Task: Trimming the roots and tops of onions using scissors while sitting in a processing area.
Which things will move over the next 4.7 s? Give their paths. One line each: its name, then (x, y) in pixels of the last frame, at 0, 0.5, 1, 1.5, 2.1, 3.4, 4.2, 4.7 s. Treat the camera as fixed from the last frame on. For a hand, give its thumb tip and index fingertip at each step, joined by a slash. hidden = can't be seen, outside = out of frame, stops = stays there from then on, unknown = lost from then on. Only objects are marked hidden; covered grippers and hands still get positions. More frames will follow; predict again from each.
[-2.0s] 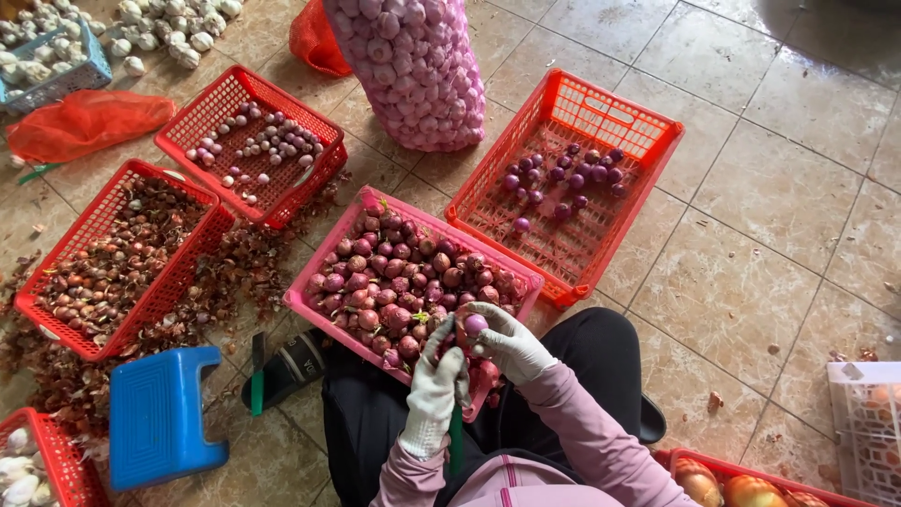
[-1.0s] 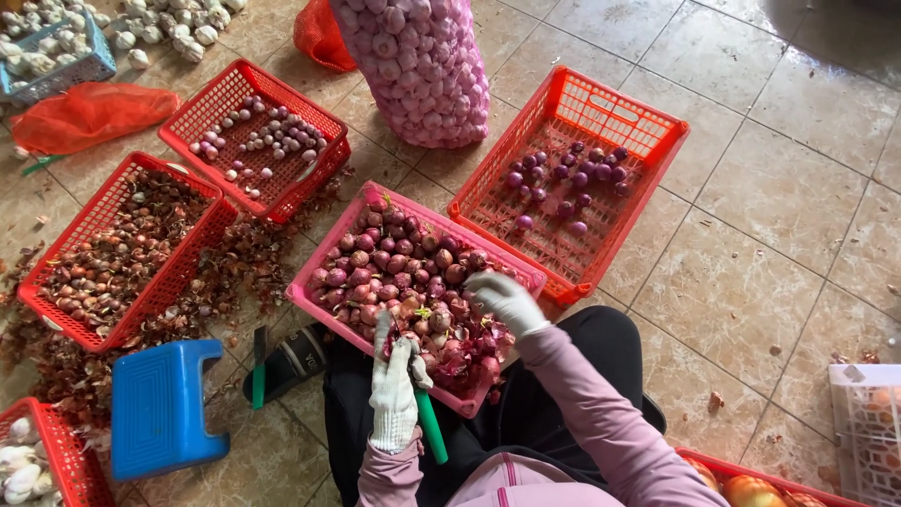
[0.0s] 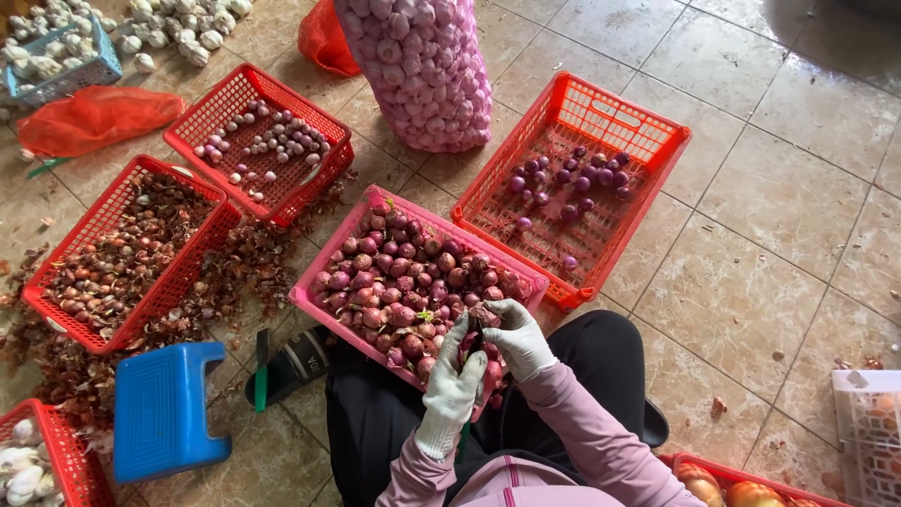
green-handled knife: (466, 393) (463, 397) (460, 389) (463, 394) (458, 409) (456, 394) (453, 408) (465, 400)
left hand: (478, 352)/(466, 318) (469, 345)/(470, 328) (478, 361)/(465, 314) (484, 375)/(475, 324) (469, 361)/(473, 318) (470, 353)/(467, 319) (468, 361)/(478, 344) (474, 348)/(468, 326)
right hand: (483, 336)/(492, 307) (489, 326)/(476, 299) (493, 322)/(486, 301) (495, 327)/(487, 305) (499, 325)/(486, 309) (498, 326)/(487, 311) (497, 329)/(483, 310) (483, 343)/(486, 320)

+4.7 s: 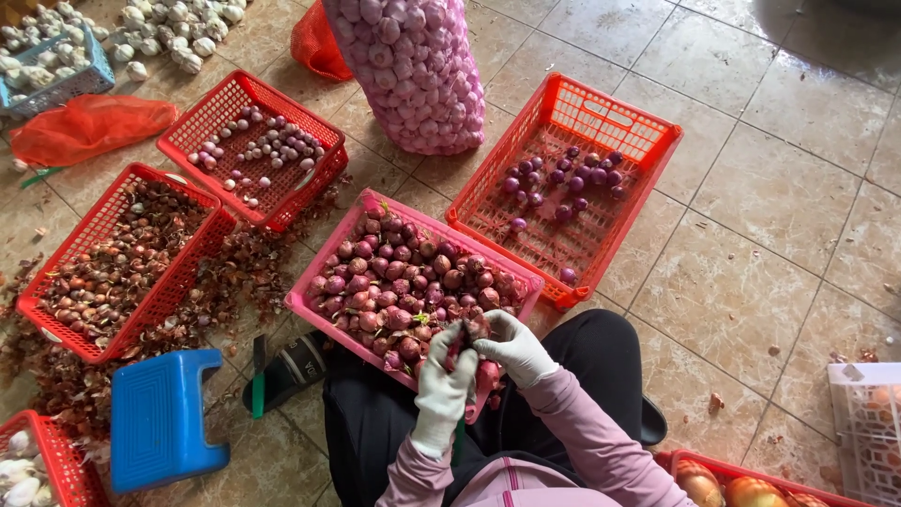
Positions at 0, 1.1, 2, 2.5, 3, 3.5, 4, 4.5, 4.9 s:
green-handled knife: (460, 401) (450, 401) (446, 409) (455, 410) (450, 415) (458, 400) (461, 400) (458, 403) (445, 391)
left hand: (469, 349)/(462, 327) (452, 348)/(446, 320) (448, 348)/(454, 374) (465, 358)/(469, 384) (459, 351)/(462, 381) (479, 363)/(467, 319) (480, 363)/(470, 323) (451, 343)/(454, 321) (443, 337)/(435, 316)

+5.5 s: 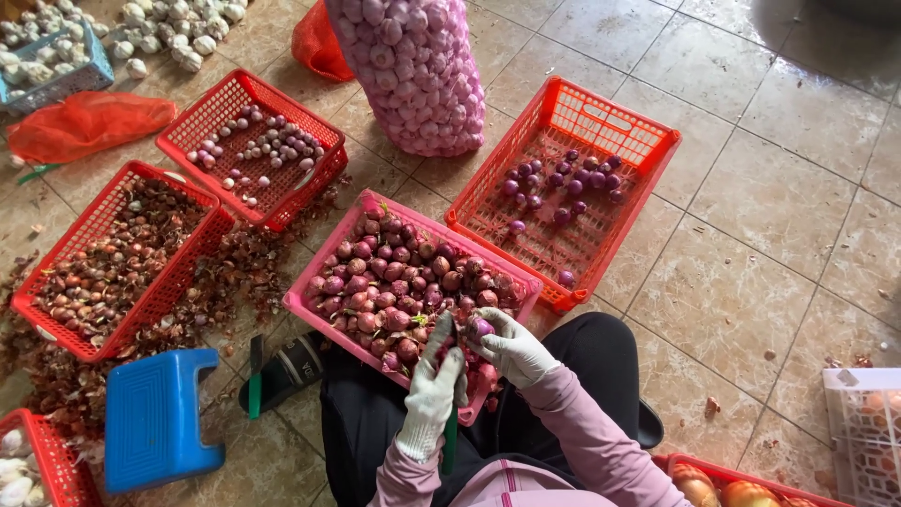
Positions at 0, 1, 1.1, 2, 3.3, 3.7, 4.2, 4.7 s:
green-handled knife: (452, 400) (457, 406) (441, 399) (466, 400) (436, 390) (450, 383) (447, 389) (444, 392)
small purple onion: (480, 330) (480, 336) (488, 338) (484, 317) (563, 253) stops
small purple onion: hidden hidden hidden hidden (475, 268) (466, 306) (463, 318) (469, 322)
left hand: (457, 351)/(453, 319) (462, 358)/(462, 324) (440, 354)/(433, 319) (480, 351)/(475, 312) (442, 339)/(439, 329) (454, 338)/(442, 301) (442, 337)/(451, 342) (448, 342)/(453, 362)
right hand: (484, 340)/(480, 314) (484, 338)/(478, 317) (493, 340)/(484, 319) (487, 324)/(486, 302) (470, 271)/(475, 261) (476, 302)/(463, 293) (468, 325)/(459, 308) (481, 320)/(467, 304)

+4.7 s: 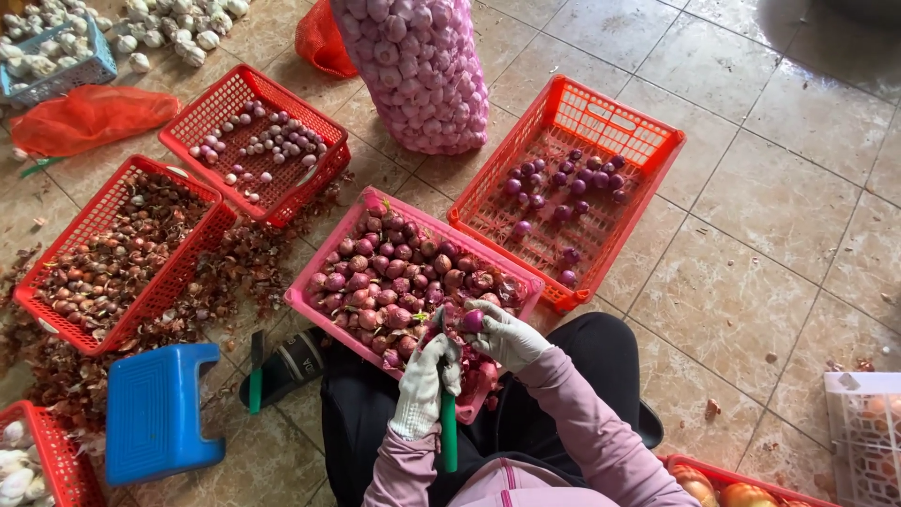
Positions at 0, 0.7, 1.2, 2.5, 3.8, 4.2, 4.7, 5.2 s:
small purple onion: (472, 321) (472, 331) (478, 319) (633, 171) stops
small purple onion: hidden hidden hidden (488, 301) (471, 320) (472, 326) (479, 317) (480, 328)
left hand: (451, 342)/(456, 361) (448, 331)/(458, 345) (477, 351)/(464, 316) (431, 345)/(411, 312) (473, 352)/(463, 326) (458, 342)/(459, 315) (472, 355)/(478, 336) (462, 355)/(468, 322)
right hand: (484, 319)/(470, 303) (476, 335)/(468, 317) (479, 327)/(481, 311) (497, 303)/(480, 288) (475, 332)/(484, 312) (483, 328)/(472, 306) (486, 326)/(476, 306) (488, 327)/(484, 313)

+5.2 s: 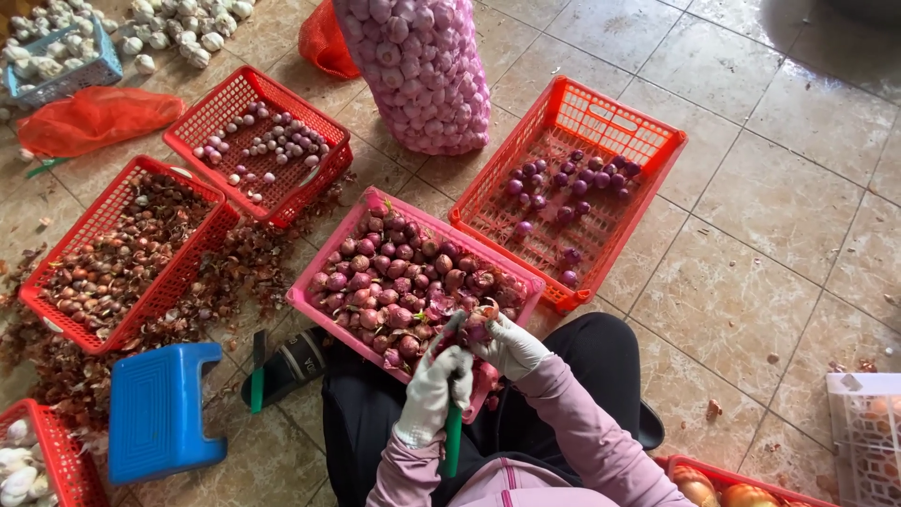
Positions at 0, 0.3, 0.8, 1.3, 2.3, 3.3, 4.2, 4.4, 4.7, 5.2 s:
left hand: (462, 353)/(468, 319) (450, 349)/(444, 310) (470, 358)/(472, 325) (451, 342)/(457, 348) (443, 339)/(437, 314) (457, 352)/(449, 316) (476, 360)/(469, 320) (453, 346)/(449, 325) (471, 366)/(460, 323) (477, 364)/(474, 324)

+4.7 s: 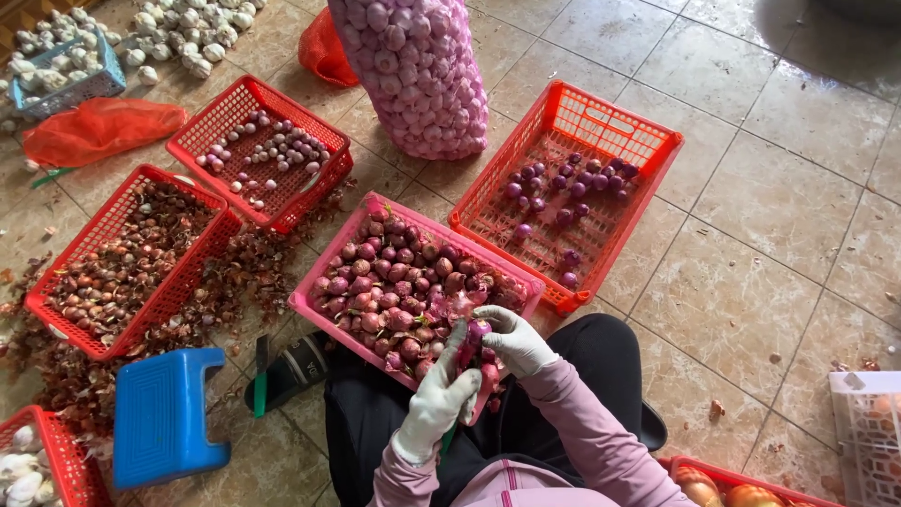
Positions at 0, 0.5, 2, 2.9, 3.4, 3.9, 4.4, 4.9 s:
green-handled knife: (456, 394) (459, 394) (453, 395) (456, 398) (432, 397) (434, 394) (453, 391) (450, 397)
small purple onion: (479, 331) (481, 330) (484, 326) (477, 332) (556, 261) (499, 205) stops
small purple onion: hidden hidden hidden hidden hidden (449, 269) (473, 316) (469, 325)
left hand: (472, 367)/(461, 324) (478, 365)/(475, 325) (464, 353)/(457, 317) (455, 344)/(449, 313) (427, 344)/(428, 342) (433, 347)/(418, 314) (463, 353)/(455, 313) (453, 347)/(462, 351)
right hand: (480, 338)/(476, 313) (484, 335)/(480, 314) (491, 330)/(480, 306) (484, 341)/(473, 315) (532, 279)/(525, 269) (450, 286)/(449, 266) (473, 325)/(475, 304) (482, 328)/(469, 308)

